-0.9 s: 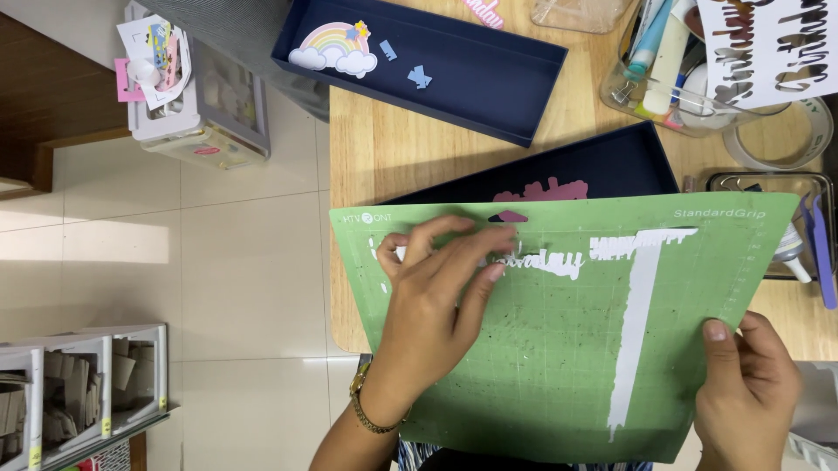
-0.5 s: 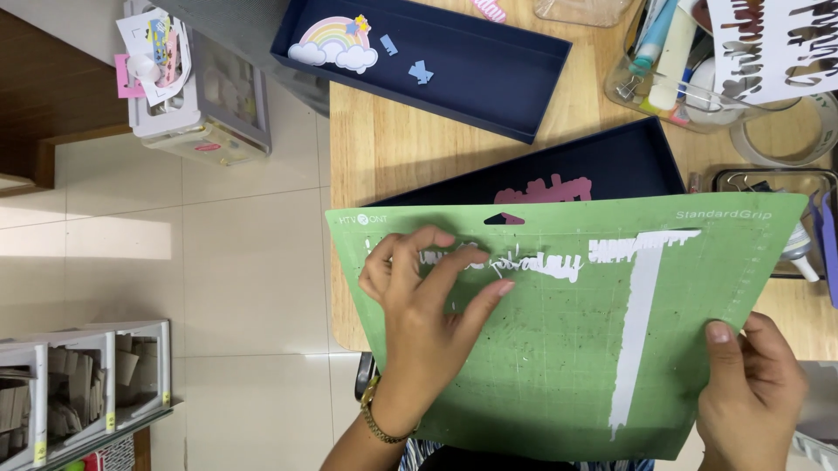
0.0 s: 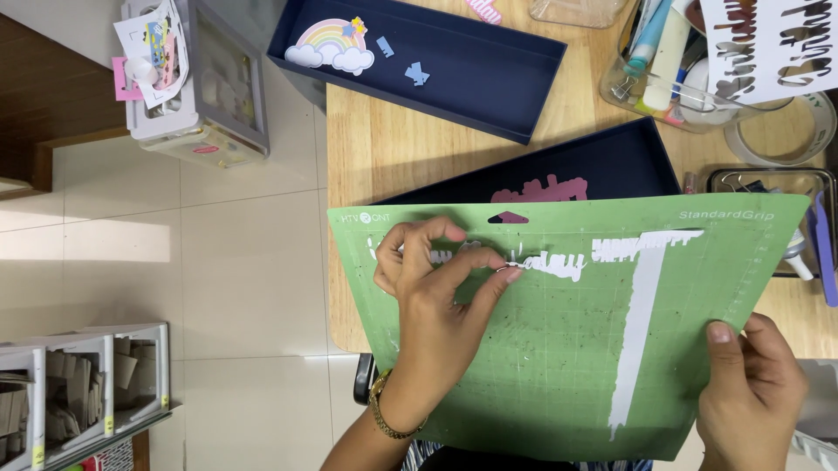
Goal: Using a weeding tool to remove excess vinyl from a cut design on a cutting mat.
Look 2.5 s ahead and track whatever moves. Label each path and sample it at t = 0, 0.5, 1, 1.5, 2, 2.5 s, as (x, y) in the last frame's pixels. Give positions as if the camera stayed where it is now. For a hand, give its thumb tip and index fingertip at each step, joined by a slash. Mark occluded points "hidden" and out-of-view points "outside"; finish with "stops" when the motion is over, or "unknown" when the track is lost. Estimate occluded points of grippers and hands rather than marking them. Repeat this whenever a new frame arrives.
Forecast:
green cutting mat: (551, 327) (549, 325) (548, 326) (553, 327) (549, 328) (550, 284)
white cut-out birthday lettering piece: (542, 264) (543, 266) (544, 266) (546, 272) (548, 277) (460, 271)
left hand: (517, 266)/(506, 265) (538, 275)/(518, 261) (542, 261)/(530, 259) (537, 270)/(536, 272) (537, 272)/(535, 277) (524, 256)/(530, 274)
right hand: (721, 324)/(717, 309) (719, 323)/(710, 314) (720, 325)/(713, 311) (726, 328)/(721, 322) (725, 332)/(720, 323) (628, 241)/(624, 229)

